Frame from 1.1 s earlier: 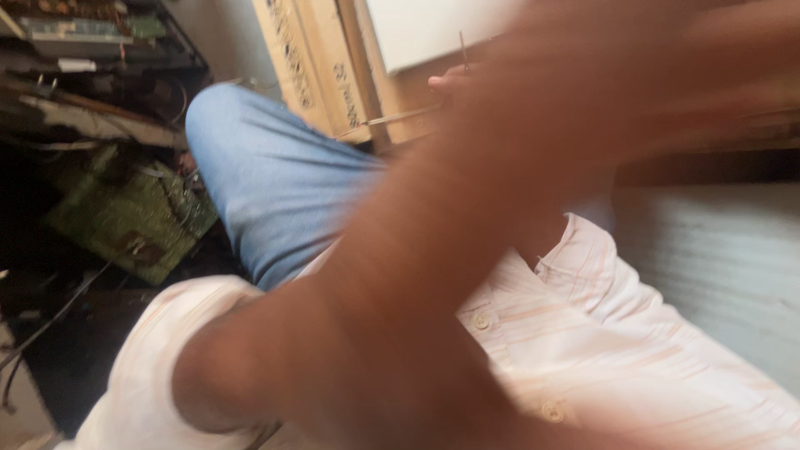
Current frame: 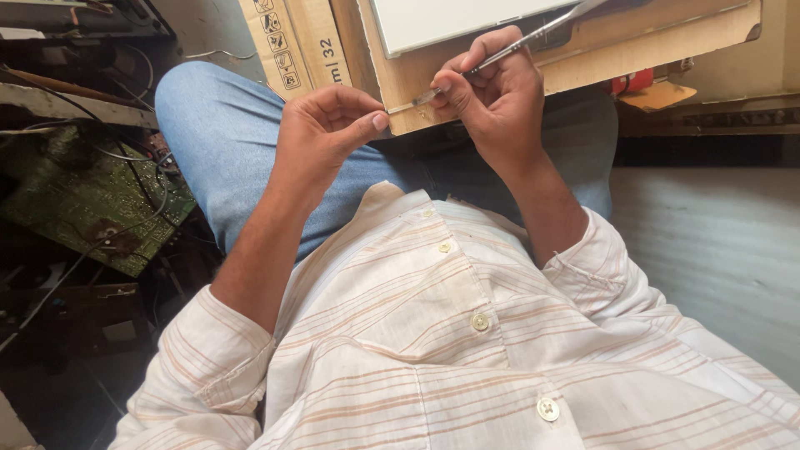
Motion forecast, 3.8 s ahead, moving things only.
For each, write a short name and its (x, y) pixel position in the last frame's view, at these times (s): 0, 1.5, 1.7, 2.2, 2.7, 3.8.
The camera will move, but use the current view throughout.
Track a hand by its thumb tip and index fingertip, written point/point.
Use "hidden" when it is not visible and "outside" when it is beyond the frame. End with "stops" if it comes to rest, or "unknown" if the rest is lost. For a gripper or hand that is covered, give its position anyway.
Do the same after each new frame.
thin pale strip: (410, 105) (414, 104) (412, 104) (406, 98) (405, 97) (476, 70)
left hand: (384, 121)/(380, 112) (390, 118)/(386, 110) (387, 113)/(379, 105) (376, 95)/(364, 102) (302, 60)/(315, 92) outside/(9, 89)
right hand: (444, 75)/(472, 61) (455, 75)/(476, 59) (448, 82)/(471, 65) (443, 74)/(462, 65) (482, 61)/(486, 52) (576, 52)/(577, 46)

